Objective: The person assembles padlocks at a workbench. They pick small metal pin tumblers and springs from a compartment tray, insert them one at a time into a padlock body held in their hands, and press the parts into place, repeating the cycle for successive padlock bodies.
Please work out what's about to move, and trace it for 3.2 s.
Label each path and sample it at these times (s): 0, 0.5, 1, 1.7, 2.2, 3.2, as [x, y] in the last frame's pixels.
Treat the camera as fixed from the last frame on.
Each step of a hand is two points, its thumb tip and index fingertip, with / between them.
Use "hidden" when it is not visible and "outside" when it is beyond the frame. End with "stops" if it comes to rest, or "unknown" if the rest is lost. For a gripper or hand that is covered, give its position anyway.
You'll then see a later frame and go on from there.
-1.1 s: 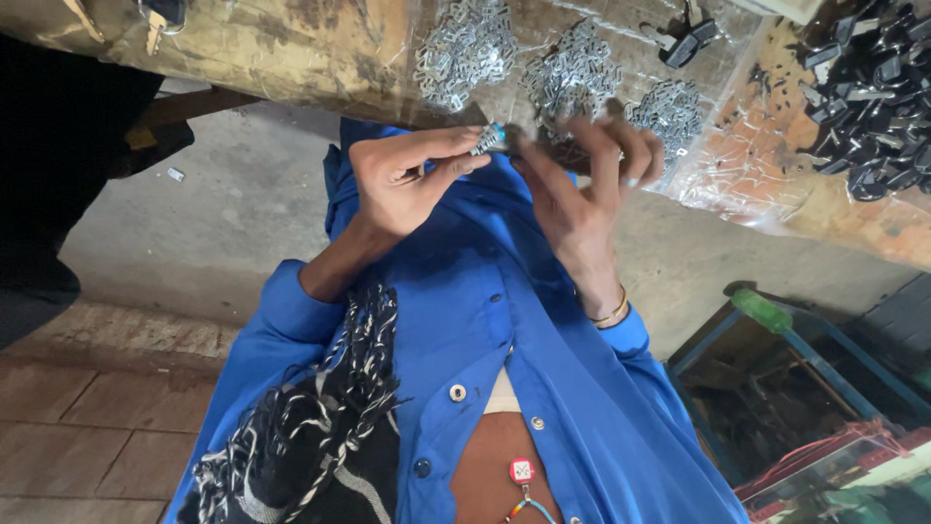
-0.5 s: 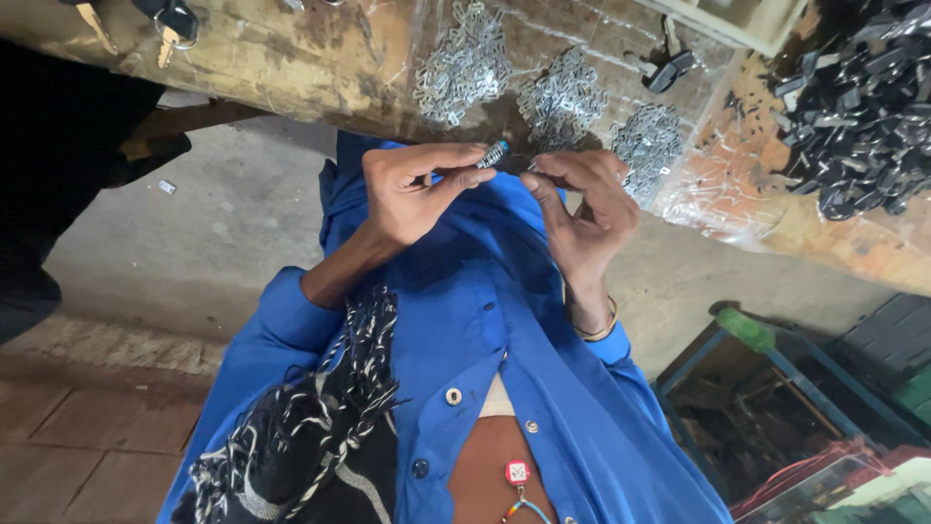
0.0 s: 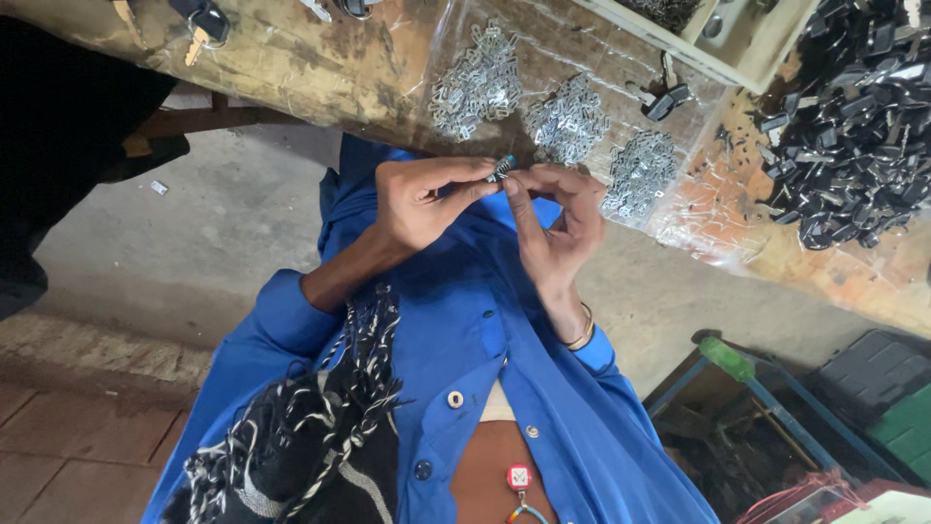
lock cylinder with blue cap: [502, 169] [507, 174] [513, 180] [501, 230] hidden hidden
bunch of black-headed keys: [663, 98] [663, 98] [691, 177] hidden hidden hidden
left hand: [487, 186]/[483, 164] [493, 208]/[505, 196] [503, 184]/[511, 165] [487, 219]/[490, 204] [491, 232]/[493, 197] outside
right hand: [509, 184]/[531, 171] [494, 210]/[523, 194] [687, 175]/[709, 163] [538, 255]/[535, 245] [806, 153]/[849, 118] [711, 114]/[721, 96]

